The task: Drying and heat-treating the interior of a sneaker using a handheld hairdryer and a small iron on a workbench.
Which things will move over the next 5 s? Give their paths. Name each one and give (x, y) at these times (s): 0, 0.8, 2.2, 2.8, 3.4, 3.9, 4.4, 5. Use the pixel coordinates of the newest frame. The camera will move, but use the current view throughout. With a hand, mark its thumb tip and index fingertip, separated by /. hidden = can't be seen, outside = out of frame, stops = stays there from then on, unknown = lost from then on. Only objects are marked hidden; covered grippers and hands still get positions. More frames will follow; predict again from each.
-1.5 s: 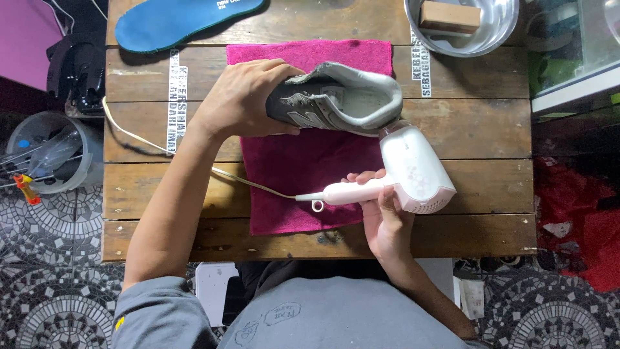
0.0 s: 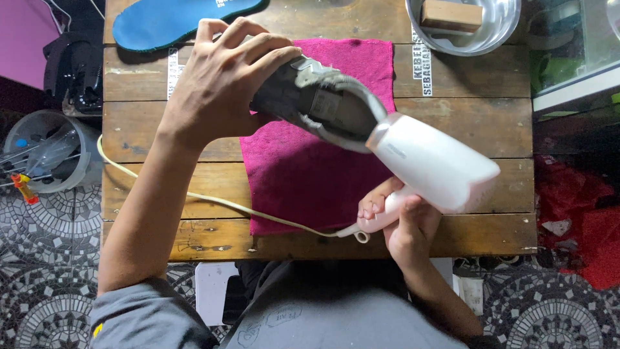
grey sneaker: (295, 95) (288, 114) (283, 114) (285, 112) (290, 114) stops
white and pink hairdryer: (426, 167) (390, 107) (340, 130) (338, 132) (333, 132) (332, 142) stops
left hand: (272, 104)/(299, 49) (277, 160)/(275, 83) (281, 68)/(268, 91) (281, 68)/(279, 84) (286, 78)/(292, 68) (302, 88)/(291, 84) (309, 85)/(309, 76) (307, 81)/(309, 75)
right hand: (410, 200)/(385, 194) (372, 147)/(393, 165) (346, 147)/(366, 152) (340, 144)/(364, 151) (339, 153)/(361, 156) (345, 161)/(362, 161) stops

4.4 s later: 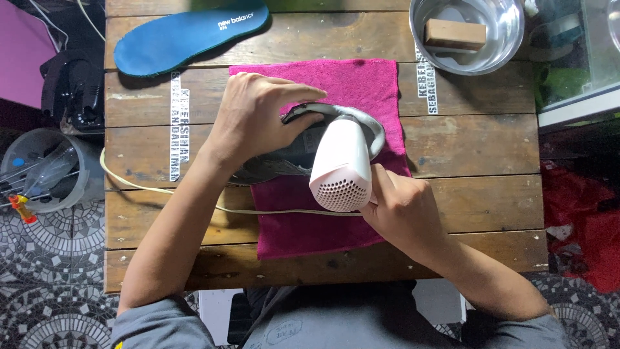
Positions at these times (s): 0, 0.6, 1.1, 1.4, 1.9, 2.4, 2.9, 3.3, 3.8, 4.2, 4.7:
grey sneaker: (300, 147) (299, 147) (290, 146) (290, 143) (293, 145) (297, 137) (316, 132) (321, 140) (321, 143) (318, 147) (315, 145)
white and pink hairdryer: (341, 167) (343, 164) (346, 162) (350, 158) (350, 161) (376, 150) (403, 129) (400, 132) (406, 143) (395, 126) (372, 136)
left hand: (318, 113)/(317, 104) (316, 110)/(318, 104) (298, 102)/(299, 103) (298, 96)/(299, 99) (304, 116)/(293, 111) (284, 106)/(271, 103) (284, 104)/(299, 79) (312, 122)/(310, 94) (324, 131)/(317, 114) (319, 153)/(325, 143) (277, 103)/(286, 118)
right hand: (358, 186)/(373, 186) (357, 183)/(372, 184) (358, 178)/(380, 184) (360, 173)/(376, 175) (356, 175)/(375, 182) (371, 177)/(391, 177) (381, 168)/(399, 161) (379, 172)/(400, 155) (384, 177)/(435, 136) (373, 160)/(378, 168) (353, 178)/(370, 170)

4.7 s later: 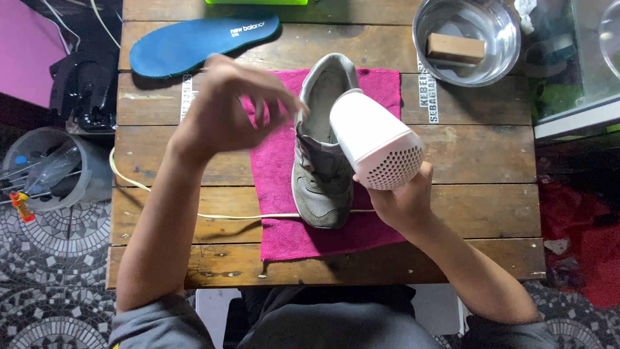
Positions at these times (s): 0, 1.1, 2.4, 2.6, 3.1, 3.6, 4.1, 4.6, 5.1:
grey sneaker: (324, 145) (324, 145) (328, 133) (326, 132) (331, 136) (332, 135) (333, 135) stops
white and pink hairdryer: (376, 141) (364, 145) (371, 140) (372, 139) (388, 140) stops
left hand: (289, 105)/(297, 119) (303, 12)/(365, 81) (290, 12)/(351, 64) (284, 17)/(349, 66) (286, 25)/(359, 64) (291, 22)/(360, 65) (296, 24)/(364, 65) (304, 33)/(372, 68) (308, 31)/(373, 69)
right hand: (356, 181)/(374, 173) (356, 175)/(374, 176) (352, 177)/(373, 182) (352, 177)/(371, 177) (364, 178)/(380, 169) (365, 180)/(378, 167) (368, 180)/(384, 161) (368, 179)/(375, 175) (368, 178)/(376, 180)

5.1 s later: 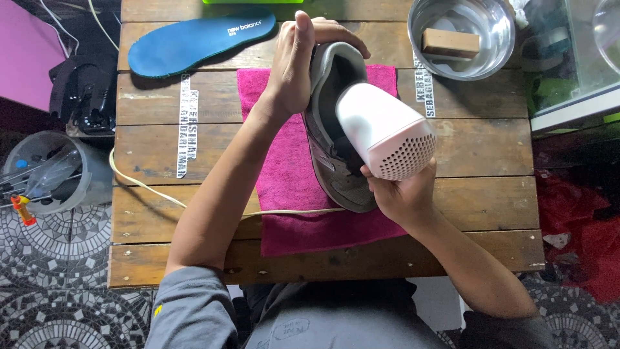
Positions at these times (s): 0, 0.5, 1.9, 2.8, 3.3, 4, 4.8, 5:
grey sneaker: (329, 128) (329, 128) (340, 107) (357, 98) (346, 50) (355, 59) (367, 70) (366, 70)
white and pink hairdryer: (386, 132) (384, 132) (406, 165) (398, 153) (400, 156) (402, 160) (408, 152) (409, 151)
left hand: (298, 19)/(365, 59) (301, 19)/(367, 60) (318, 48)/(359, 51) (376, 188)/(377, 78) (389, 211)/(382, 95) (388, 240)/(408, 102) (416, 156)/(413, 113) (413, 209)/(410, 116)
right hand: (363, 169)/(372, 172) (362, 168)/(371, 176) (373, 188)/(380, 173) (371, 181)/(386, 170) (369, 177)/(383, 169) (363, 176)/(384, 172) (382, 161)/(393, 172) (381, 162)/(395, 172)

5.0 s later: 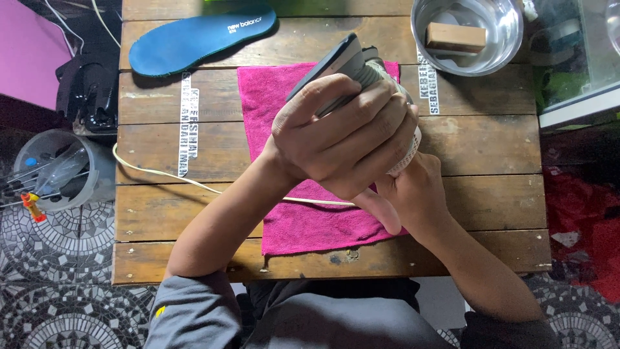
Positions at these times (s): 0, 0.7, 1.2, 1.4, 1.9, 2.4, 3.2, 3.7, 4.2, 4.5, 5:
grey sneaker: (358, 71) (362, 76) (382, 87) (393, 100) (401, 121) (402, 120) (394, 116) (326, 78) (304, 65) (303, 73) (301, 112)
white and pink hairdryer: (410, 150) (413, 150) (402, 153) (401, 152) (403, 150) (401, 150) (381, 160) (366, 173) (357, 167) (410, 122) (401, 129)
left hand: (406, 215)/(406, 118) (408, 244)/(406, 123) (421, 255)/(421, 136) (427, 270)/(430, 147) (429, 279)/(434, 160) (432, 282)/(432, 168) (396, 258)/(387, 151) unknown
right hand: (381, 161)/(395, 172) (379, 156)/(394, 168) (377, 158)/(388, 161) (376, 159)/(386, 158) (383, 158)/(392, 159) (382, 155)/(390, 154) (381, 164)/(395, 175) (382, 182)/(386, 167) (370, 189)/(385, 180) (393, 159)/(400, 171) (385, 170)/(392, 175)

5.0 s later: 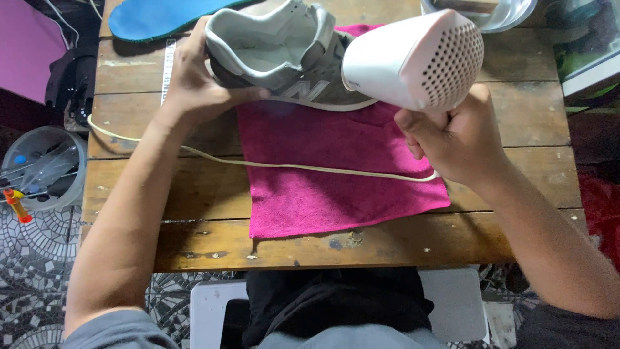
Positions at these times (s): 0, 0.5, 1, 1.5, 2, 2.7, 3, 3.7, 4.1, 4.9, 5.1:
grey sneaker: (295, 63) (303, 70) (308, 59) (312, 56) (313, 57) (312, 60) (313, 61) (307, 65) stops
white and pink hairdryer: (415, 66) (434, 76) (440, 73) (435, 85) (427, 121) (346, 169) (341, 173) (333, 171) stops
left hand: (269, 95)/(237, 18) (284, 95)/(256, 56) (303, 103)/(269, 42) (296, 83)/(274, 90) (321, 82)/(298, 77) (296, 90)/(278, 82) (294, 86)/(275, 85) (265, 79)/(247, 40) (285, 98)/(241, 31) (285, 95)/(240, 35) (283, 93)/(240, 33)
right hand: (397, 116)/(405, 132) (415, 114)/(424, 134) (420, 120)/(424, 109) (412, 133)/(422, 96) (410, 150)/(431, 96) (371, 174)/(374, 168) (369, 176)/(374, 168) (365, 172)/(368, 169) (362, 171)/(371, 168) (365, 173)/(372, 170) (368, 170)/(373, 169)

